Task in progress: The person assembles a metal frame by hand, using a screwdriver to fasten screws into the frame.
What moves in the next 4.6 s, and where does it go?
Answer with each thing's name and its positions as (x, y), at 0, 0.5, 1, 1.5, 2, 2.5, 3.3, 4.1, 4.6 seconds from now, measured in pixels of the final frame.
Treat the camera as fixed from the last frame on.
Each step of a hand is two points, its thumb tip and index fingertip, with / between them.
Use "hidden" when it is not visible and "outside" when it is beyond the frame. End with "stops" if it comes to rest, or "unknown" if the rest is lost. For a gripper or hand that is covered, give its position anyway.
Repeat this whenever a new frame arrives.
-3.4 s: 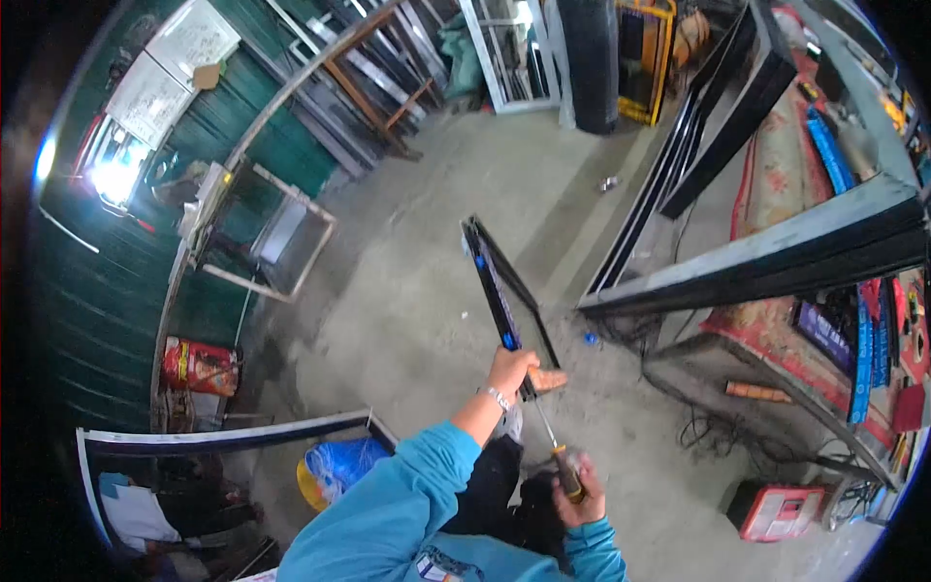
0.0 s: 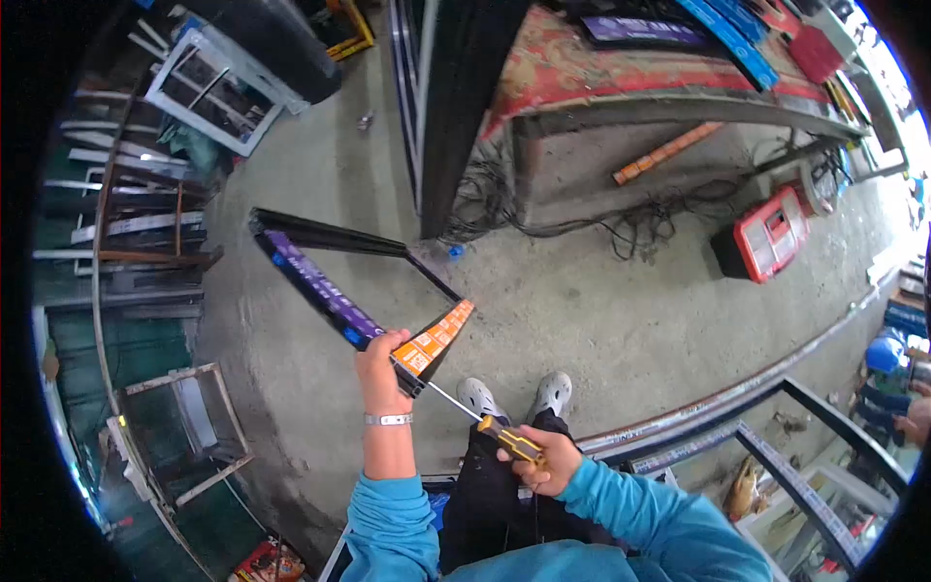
black metal window frame: (356, 298) (330, 294) (351, 308) (375, 301) (404, 311) (376, 309) (327, 319) (335, 299) (339, 292)
screwdriver with yellow and black handle: (487, 425) (495, 421) (493, 420) (521, 421) (528, 432) (515, 433) (501, 421) (508, 408) (500, 410)
left hand: (393, 334)/(394, 333) (401, 337)/(395, 340) (394, 341)/(393, 345) (417, 340)/(415, 343) (412, 344)/(424, 348) (417, 355)/(425, 355) (356, 336)/(363, 331) (369, 331)/(375, 308) (375, 323)/(377, 303)
right hand: (533, 434)/(510, 425) (525, 441)/(516, 421) (528, 424)/(511, 434) (551, 442)/(540, 428) (554, 452)/(546, 437) (543, 451)/(536, 432) (533, 447)/(534, 420) (543, 415)/(521, 418) (544, 420)/(523, 414)

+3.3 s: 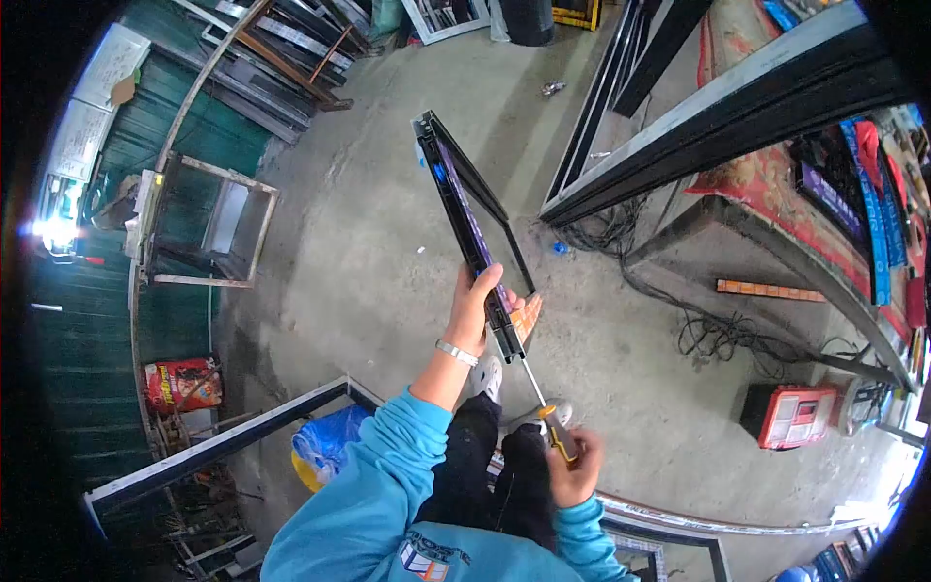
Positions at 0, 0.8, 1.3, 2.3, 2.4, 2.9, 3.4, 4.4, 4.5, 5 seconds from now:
black metal window frame: (474, 233) (492, 221) (499, 218) (477, 208) (475, 210) (514, 220) (389, 303) (717, 564) (733, 563) (791, 529)
screwdriver with yellow and black handle: (547, 413) (558, 406) (551, 404) (535, 396) (530, 400) (521, 437) (651, 563) outside outside outside
left hand: (495, 266)/(495, 265) (506, 269)/(518, 253) (516, 266)/(522, 251) (497, 262)/(503, 246) (494, 264)/(503, 247) (504, 276)/(523, 262) (277, 351)/(332, 341) (693, 578)/(690, 531) (719, 567)/(725, 518) (816, 505)/(817, 498)
right hand: (555, 450)/(575, 430) (581, 430)/(563, 421) (581, 435)/(565, 419) (539, 427)/(549, 409) (537, 429)/(543, 414) (531, 464)/(522, 446) (609, 579)/(635, 552) outside outside (747, 581)/outside

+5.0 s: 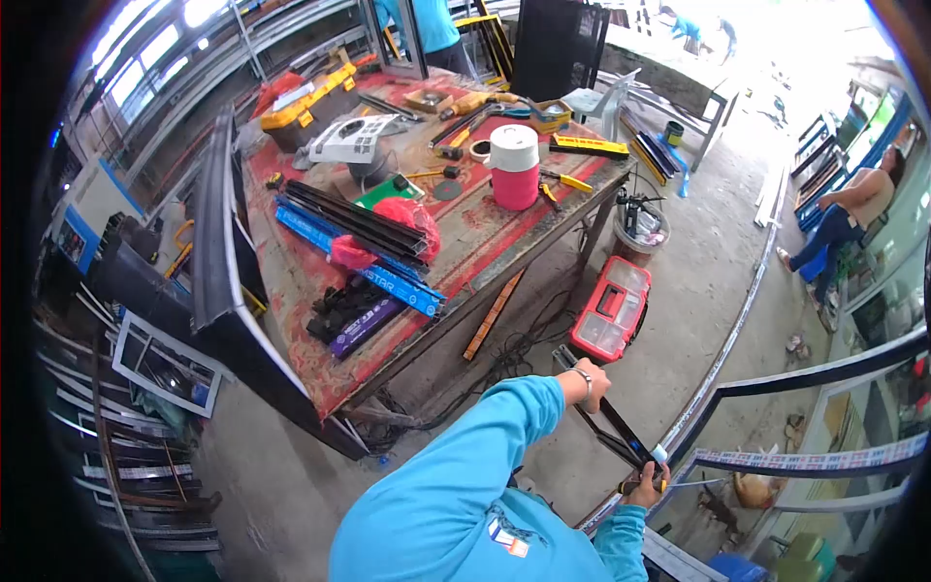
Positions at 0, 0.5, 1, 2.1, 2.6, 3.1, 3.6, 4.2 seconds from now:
black metal window frame: (611, 422) (585, 363) (573, 332) (592, 354) (594, 363) (589, 357) (588, 362) (617, 357)
screwdriver with yellow and black handle: (668, 485) (634, 437) (598, 195) (644, 378) (649, 382) hidden hidden (653, 420)
small black plastic end cap: hidden hidden hidden hidden hidden (328, 335) (444, 362) (619, 385)
left hand: (588, 403)/(590, 394) (572, 345)/(578, 341) (590, 344)/(592, 328) (602, 341)/(602, 311) (340, 338)/(331, 338) (337, 330)/(323, 332) (339, 281)/(325, 277) (622, 372)/(614, 381)
right hand: (652, 463)/(663, 462) (618, 421)/(624, 425) (587, 187)/(590, 188) (625, 387)/(638, 388) (628, 391)/(642, 389) (641, 399)/(656, 396) (630, 402)/(640, 405) (635, 415)/(653, 410)

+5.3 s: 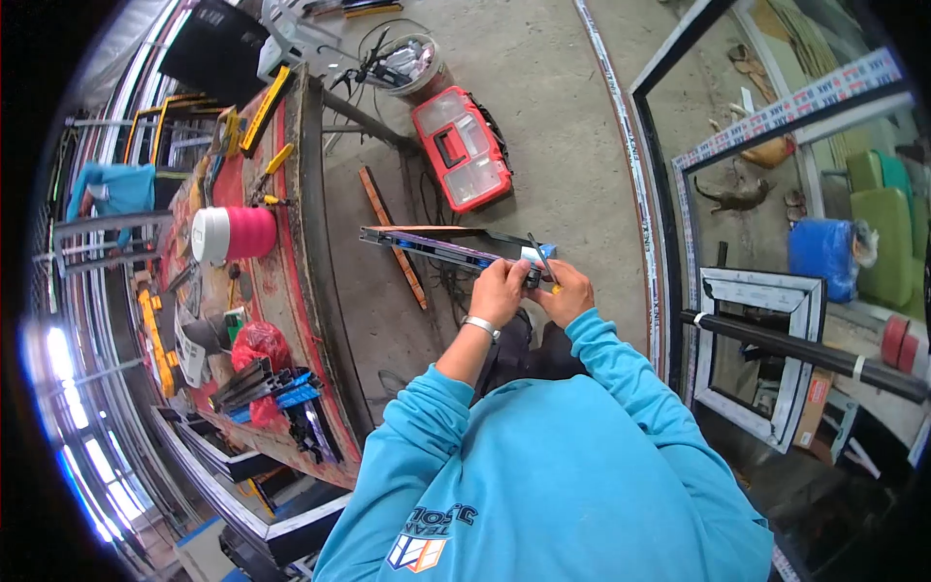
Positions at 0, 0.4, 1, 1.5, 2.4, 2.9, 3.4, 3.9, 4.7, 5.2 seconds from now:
black metal window frame: (454, 249) (432, 249) (446, 232) (507, 295) (506, 350) (505, 349) (509, 350) (506, 351) (503, 345) (499, 326)
screwdriver with yellow and black handle: (553, 281) (536, 287) (544, 245) (587, 215) (498, 225) (486, 265) (493, 269) (488, 266) (513, 217) (526, 217)
small black plastic end cap: (531, 276) (530, 267) (529, 252) (587, 227) (497, 249) (495, 269) (497, 274) (497, 277) (511, 259) (515, 263)
left hand: (526, 261)/(520, 280) (516, 271)/(503, 272) (476, 239)/(494, 230) (546, 249)/(544, 245) (498, 299)/(501, 290) (496, 296)/(501, 293) (499, 294)/(503, 293) (499, 293)/(498, 293) (495, 300)/(507, 294) (483, 281)/(451, 324)
right hand: (531, 290)/(541, 264) (526, 290)/(520, 266) (536, 265)/(520, 240) (598, 231)/(571, 221) (508, 254)/(494, 246) (500, 265)/(484, 266) (507, 276)/(488, 269) (507, 276)/(490, 266) (501, 244)/(502, 240) (511, 233)/(509, 235)

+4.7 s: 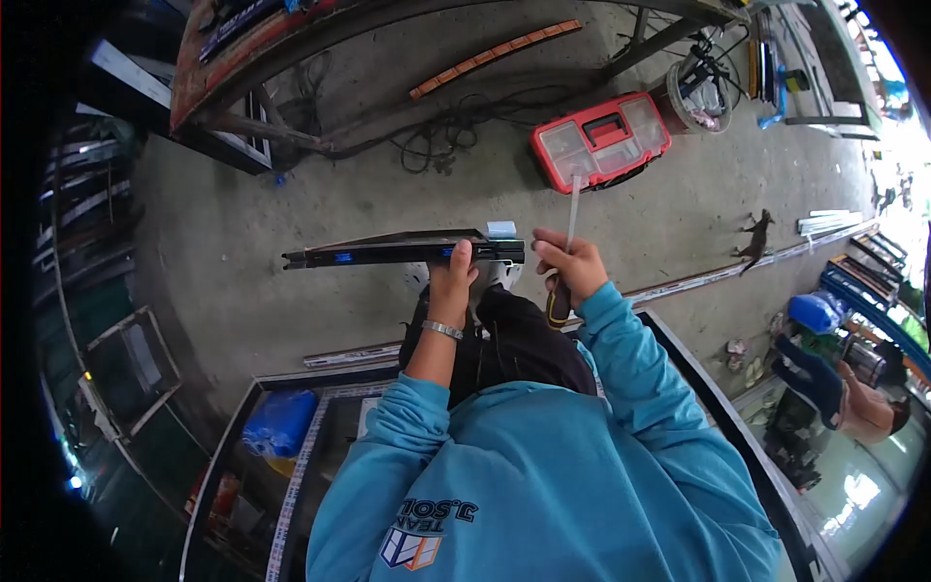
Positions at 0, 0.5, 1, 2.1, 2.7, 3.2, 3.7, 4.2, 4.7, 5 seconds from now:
black metal window frame: (403, 252) (430, 255) (474, 252) (500, 256) (506, 254) (497, 245) (494, 241) (498, 235) (497, 231) (488, 231)
screwdriver with yellow and black handle: (564, 262) (561, 269) (556, 277) (545, 280) (541, 269) (579, 320) (575, 320) (579, 314) (588, 300) (600, 267)
small black plastic end cap: (511, 252) (508, 260) hidden hidden hidden (516, 272) stops
left hand: (461, 241)/(464, 242) (496, 245)/(435, 211) (525, 283)/(508, 263) (540, 284)/(521, 256) (526, 290)/(522, 259) (529, 273)/(520, 252) (529, 269)/(514, 251) (532, 269)/(517, 247) (534, 267)/(518, 245) (535, 275)/(519, 248)
right hand: (534, 250)/(533, 241) (544, 254)/(537, 247) (539, 267)/(530, 266) (529, 280)/(521, 271) (534, 283)/(527, 270) (578, 339)/(583, 315) (582, 338)/(580, 321) (587, 332)/(583, 318) (597, 320)/(597, 300) (615, 284)/(609, 259)

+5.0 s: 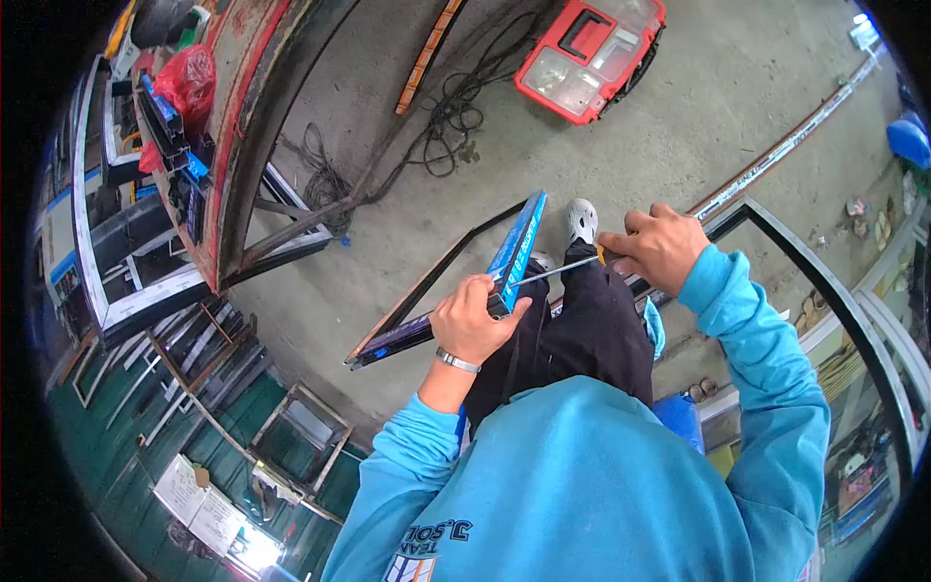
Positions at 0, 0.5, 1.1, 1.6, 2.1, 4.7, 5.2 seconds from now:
black metal window frame: (448, 285) (421, 290) (419, 290) (400, 307) (422, 335) (398, 313) (396, 302)
screwdriver with yellow and black handle: (598, 258) (583, 248) (581, 261) (586, 254) (576, 266) (552, 166) (548, 160)
small black plastic end cap: (498, 306) (494, 306) (497, 304) (483, 313) (493, 323) (465, 248) (468, 237)
left hand: (525, 298)/(489, 284) (506, 296)/(483, 290) (512, 298)/(485, 286) (507, 313)/(477, 294) (428, 330)/(416, 364) (407, 289)/(412, 282) (407, 281)/(410, 271)
right hand: (625, 270)/(606, 241) (608, 253)/(592, 230) (608, 268)/(589, 245) (615, 221)/(611, 209) (608, 234)/(587, 197) (562, 125)/(564, 133) (553, 111)/(545, 128)

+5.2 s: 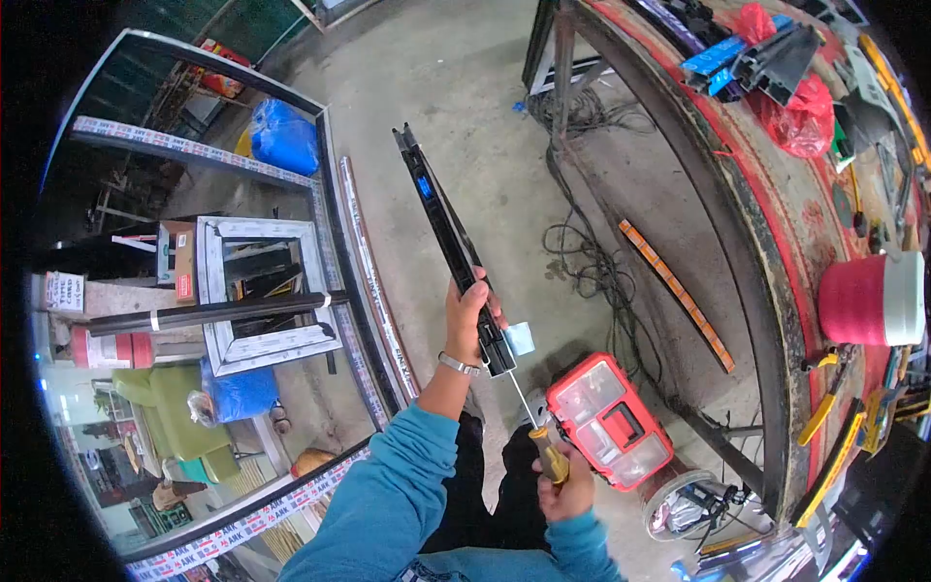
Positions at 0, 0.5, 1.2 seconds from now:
left hand: (476, 281)/(482, 271) (490, 284)/(495, 272) (449, 295)/(483, 282)
right hand: (575, 457)/(565, 439) (579, 458)/(556, 446) (558, 472)/(559, 450)

